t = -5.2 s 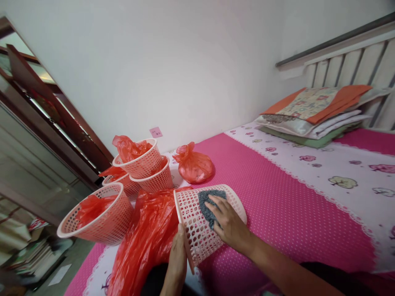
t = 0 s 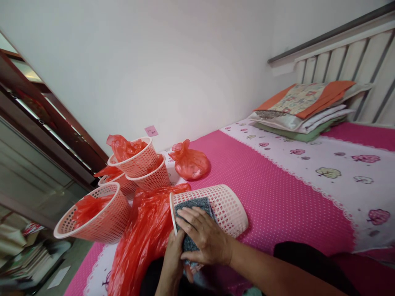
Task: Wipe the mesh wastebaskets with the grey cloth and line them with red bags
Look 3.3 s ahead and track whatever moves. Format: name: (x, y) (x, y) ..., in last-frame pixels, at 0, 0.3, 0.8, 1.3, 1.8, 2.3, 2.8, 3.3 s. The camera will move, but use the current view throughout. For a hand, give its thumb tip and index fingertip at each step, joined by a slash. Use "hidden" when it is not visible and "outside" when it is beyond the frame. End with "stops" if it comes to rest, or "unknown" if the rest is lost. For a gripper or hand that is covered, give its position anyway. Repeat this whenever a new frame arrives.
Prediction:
grey cloth: (194, 220) (190, 222) (190, 224) (192, 219) (205, 206) (216, 198) (227, 193) (242, 205)
right hand: (181, 259)/(176, 221) (186, 256)/(179, 219) (190, 247)/(179, 218) (194, 236)/(183, 210) (203, 216)/(197, 195) (214, 201)/(213, 184) (226, 195)/(225, 182) (239, 202)/(241, 210)

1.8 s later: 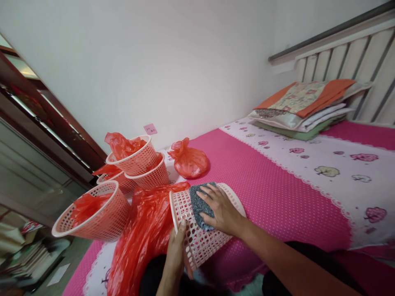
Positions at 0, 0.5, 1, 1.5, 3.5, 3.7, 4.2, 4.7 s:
pink mesh wastebasket: (206, 220) (206, 223) (206, 223) (206, 222) hidden (207, 211) (209, 215) (206, 218)
grey cloth: (204, 205) (215, 197) (226, 191) (241, 203) (195, 214) (194, 215) (194, 211) (216, 191)
right hand: (202, 214)/(196, 193) (213, 199)/(213, 183) (225, 193)/(224, 180) (238, 200)/(240, 208) (203, 235)/(185, 222) (201, 233)/(184, 221) (202, 231)/(184, 213) (218, 207)/(207, 190)

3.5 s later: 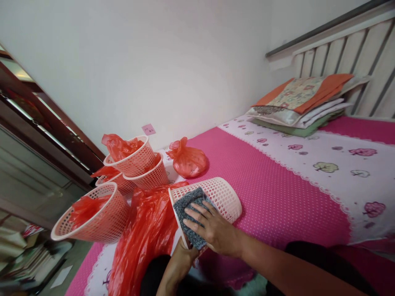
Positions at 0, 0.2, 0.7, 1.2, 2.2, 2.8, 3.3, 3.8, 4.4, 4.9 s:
grey cloth: (193, 214) (192, 214) (192, 211) (215, 190) (220, 186) (221, 190) (221, 190) (229, 187) (242, 202) (241, 200)
right hand: (201, 234)/(183, 222) (199, 233)/(182, 221) (200, 231)/(182, 213) (216, 206)/(205, 189) (224, 199)/(217, 181) (222, 204)/(216, 183) (218, 197)/(217, 181) (228, 190)/(226, 175) (234, 191)/(240, 202) (235, 194)/(238, 201)

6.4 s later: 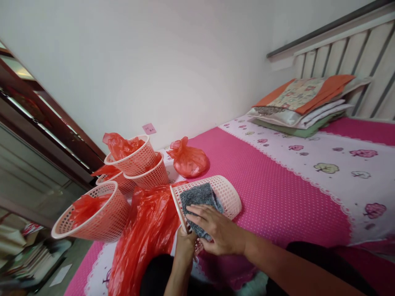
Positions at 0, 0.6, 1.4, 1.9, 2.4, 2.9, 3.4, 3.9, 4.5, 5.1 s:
grey cloth: (199, 206) (195, 210) (226, 180) (231, 174) (229, 197) (226, 231) (221, 241) (214, 246) (208, 230) (215, 232)
left hand: (203, 227)/(195, 211) (210, 236)/(205, 228) (215, 236)/(214, 233) (200, 223)/(194, 218) (192, 227)/(176, 212) (213, 237)/(204, 215) (202, 224)/(200, 215) (199, 225)/(199, 222) (208, 232)/(203, 222) (211, 230)/(206, 221)
right hand: (202, 239)/(186, 219) (198, 229)/(188, 221) (229, 190)/(218, 181) (236, 180)/(230, 168) unknown

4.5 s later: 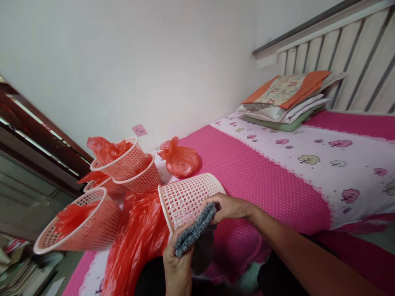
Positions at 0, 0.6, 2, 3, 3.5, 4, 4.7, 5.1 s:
pink mesh wastebasket: (190, 202) (190, 202) (190, 202) (190, 202) (190, 202) (190, 202) (179, 202) (182, 201)
grey cloth: (196, 231) (204, 232) (202, 221) (198, 239) (226, 174) (201, 182) (181, 200) (182, 201)
left hand: (196, 233)/(191, 223) (199, 230)/(196, 221) (188, 229)/(186, 224) (179, 242)/(170, 225) unknown
right hand: (210, 227)/(201, 217) (207, 209)/(205, 204) (213, 210)/(206, 205) (197, 237)/(188, 230) (224, 165)/(225, 165) (199, 172)/(200, 174) (189, 204)/(184, 209) (178, 219)/(174, 194)

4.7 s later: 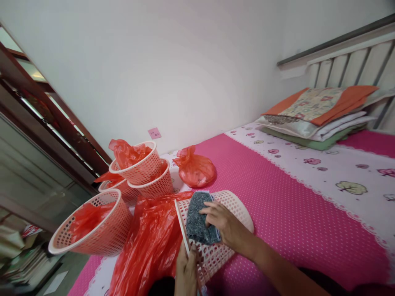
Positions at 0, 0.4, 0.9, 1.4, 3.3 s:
pink mesh wastebasket: (213, 230) (215, 228) (216, 231) (218, 237) (216, 242)
grey cloth: (202, 218) (204, 220) (196, 225) (202, 218) (223, 196)
left hand: (197, 239)/(200, 245) (200, 244)/(201, 232) (201, 257)/(202, 241) (208, 264)/(207, 247) (200, 240)/(202, 243)
right hand: (211, 225)/(205, 230) (199, 242)/(196, 210) (204, 248)/(186, 236) (208, 238)/(189, 219) (231, 212)/(216, 194)

